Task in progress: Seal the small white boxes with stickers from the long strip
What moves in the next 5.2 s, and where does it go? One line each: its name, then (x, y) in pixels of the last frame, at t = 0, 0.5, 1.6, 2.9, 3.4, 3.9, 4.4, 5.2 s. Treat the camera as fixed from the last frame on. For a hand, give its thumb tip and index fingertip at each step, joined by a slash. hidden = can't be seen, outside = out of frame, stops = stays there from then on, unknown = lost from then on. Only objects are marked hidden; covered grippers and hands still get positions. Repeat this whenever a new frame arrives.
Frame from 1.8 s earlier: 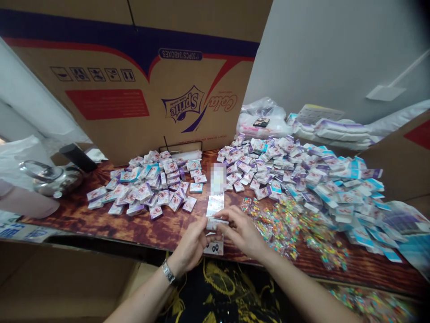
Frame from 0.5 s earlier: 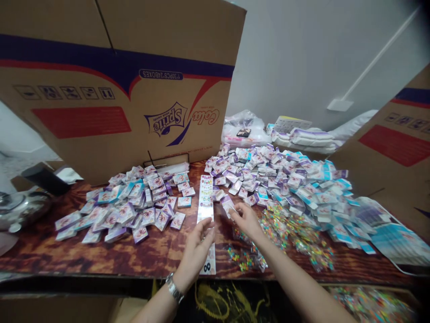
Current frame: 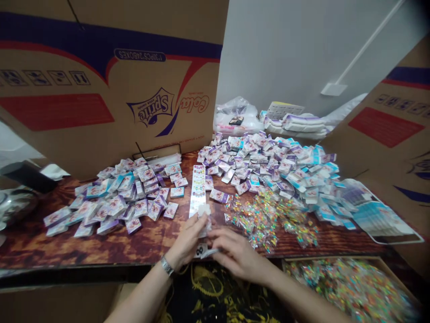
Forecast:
printed sticker strip: (210, 252) (221, 214) (228, 217) (202, 223) hidden hidden hidden hidden
small white and purple box: (202, 221) (194, 230) (192, 234) (193, 234) (193, 233) (195, 232) (192, 229) (195, 232)
clear packet of colorful beads: hidden (225, 224) (235, 223) (209, 217) (207, 220) (202, 223) (198, 223) hidden
left hand: (209, 214)/(212, 221) (200, 229)/(194, 223) (203, 237)/(200, 223) (205, 240)/(200, 223) (201, 241)/(199, 222) (197, 237)/(200, 216) (195, 235)/(195, 213) (195, 237)/(202, 220)
right hand: (216, 250)/(213, 250) (224, 214)/(223, 214) (232, 220)/(230, 217) (215, 220)/(209, 221) (209, 235)/(206, 235) (208, 222)/(203, 216) (206, 231)/(197, 224) (203, 226)/(199, 222)

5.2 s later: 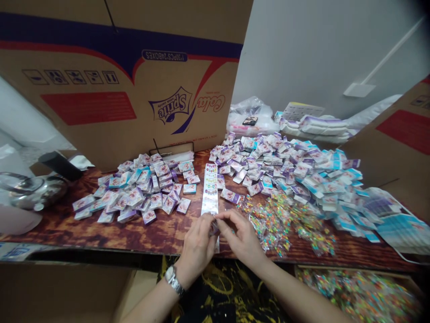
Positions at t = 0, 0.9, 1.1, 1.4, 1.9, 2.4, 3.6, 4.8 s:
printed sticker strip: (210, 199) (210, 199) (210, 199) (210, 199) (210, 199) (208, 206) (161, 265) (199, 234)
small white and purple box: (214, 227) (209, 222) (192, 208) hidden hidden hidden hidden hidden
left hand: (210, 232)/(217, 216) (209, 228)/(203, 205) (191, 212)/(188, 189) (167, 176)/(161, 155) (219, 247)/(219, 227) (204, 238)/(209, 227) (197, 211)/(207, 213) (211, 229)/(215, 226)
right hand: (219, 222)/(215, 219) (215, 234)/(209, 214) (214, 222)/(209, 203) (215, 194)/(215, 175) (210, 209)/(206, 191) (210, 203)/(206, 189) (215, 267)/(200, 266) (211, 225)/(208, 222)

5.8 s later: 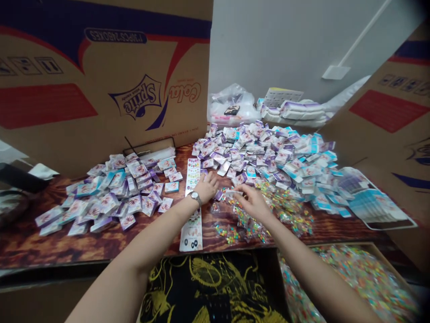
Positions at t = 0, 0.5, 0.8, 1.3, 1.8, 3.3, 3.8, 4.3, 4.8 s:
printed sticker strip: (230, 195) (216, 205) (215, 204) (214, 205) (214, 203) (187, 222) hidden hidden hidden
small white and purple box: (217, 193) (208, 173) (186, 200) (178, 222) (177, 227) (180, 233) (181, 236) (181, 239) (184, 234)
left hand: (216, 187)/(219, 186) (208, 186)/(208, 170) (185, 208)/(191, 194) (173, 216)/(182, 217) (173, 219)/(180, 225) (176, 220)/(186, 233) (176, 221)/(189, 230) (178, 223)/(188, 229) (181, 220)/(189, 224)
right hand: (235, 192)/(235, 193) (217, 205)/(215, 205) (220, 204)/(214, 202) (217, 204)/(219, 203) (215, 203)/(218, 203) (196, 230)/(185, 231) (191, 225)/(186, 227) (191, 227)/(187, 216) (192, 224)/(190, 215)

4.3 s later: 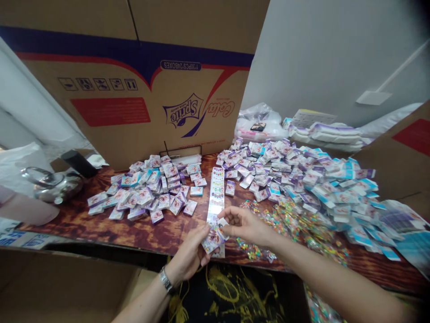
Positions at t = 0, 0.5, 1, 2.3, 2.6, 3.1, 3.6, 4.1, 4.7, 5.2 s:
small white and purple box: (212, 240) (214, 236) (214, 228) (217, 225) (218, 227) (215, 226) (214, 223) (166, 175) hidden hidden
left hand: (211, 224)/(218, 232) (213, 222)/(218, 228) (209, 236)/(216, 216) (217, 231)/(219, 218) (214, 232)/(220, 220) (211, 231)/(212, 213) (212, 228)/(208, 204) (175, 182)/(164, 163) (221, 249)/(223, 232) (220, 250)/(221, 233)
right hand: (222, 230)/(219, 220) (223, 228)/(221, 219) (223, 224)/(222, 213) (227, 224)/(223, 219) (223, 221)/(222, 211) (220, 220)/(216, 219) (220, 232)/(215, 214) (222, 209)/(222, 190) (216, 209)/(214, 194) (216, 207)/(214, 194)

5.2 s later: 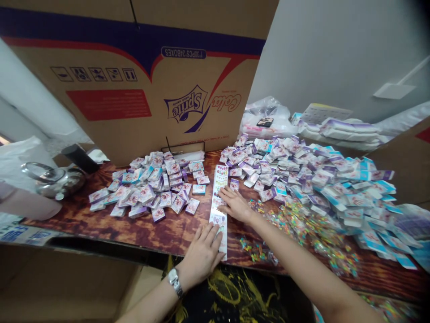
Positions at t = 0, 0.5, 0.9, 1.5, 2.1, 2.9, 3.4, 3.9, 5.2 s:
printed sticker strip: (218, 210) (219, 214) hidden (239, 274) (222, 257) (236, 246) (238, 235) (224, 229) (252, 213)
small white and purple box: (234, 185) (234, 185) (234, 185) (234, 185) (234, 185) (234, 185) (234, 185) (234, 188) (222, 239)
left hand: (222, 253)/(224, 235) (226, 250)/(227, 236) (208, 214)/(222, 216) (228, 250)/(233, 244) (217, 224)/(222, 222) (227, 238)/(230, 230) (223, 235)/(224, 231) (223, 237)/(223, 232) (226, 249)/(223, 226)
right hand: (219, 208)/(217, 194) (220, 201)/(216, 199) (233, 278)/(212, 278) (230, 216)/(222, 210) (227, 235)/(216, 227) (224, 230)/(224, 220) (225, 231)/(225, 232) (232, 186)/(232, 182) (248, 211)/(250, 212)

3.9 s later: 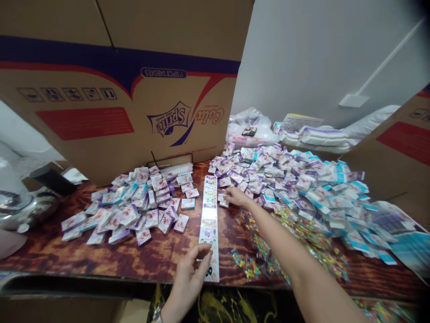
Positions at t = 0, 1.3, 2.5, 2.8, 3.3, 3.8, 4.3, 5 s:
printed sticker strip: (204, 258) (236, 222) hidden hidden hidden hidden hidden hidden
small white and purple box: (223, 199) (211, 260) (209, 256) (207, 255) (211, 256) (209, 258) (210, 261) (210, 257)
left hand: (213, 258)/(213, 251) (215, 272)/(212, 245) (207, 264)/(208, 241) (204, 263)/(207, 242) (208, 263)/(209, 241) (207, 263)/(208, 240) (209, 268)/(214, 251) (208, 265)/(212, 245)
right hand: (222, 197)/(221, 193) (238, 223)/(241, 223) (218, 253)/(212, 252) (214, 251)/(212, 247) (218, 250)/(219, 247) (221, 264)/(211, 257) (214, 258)/(212, 247) (215, 252)/(212, 248)

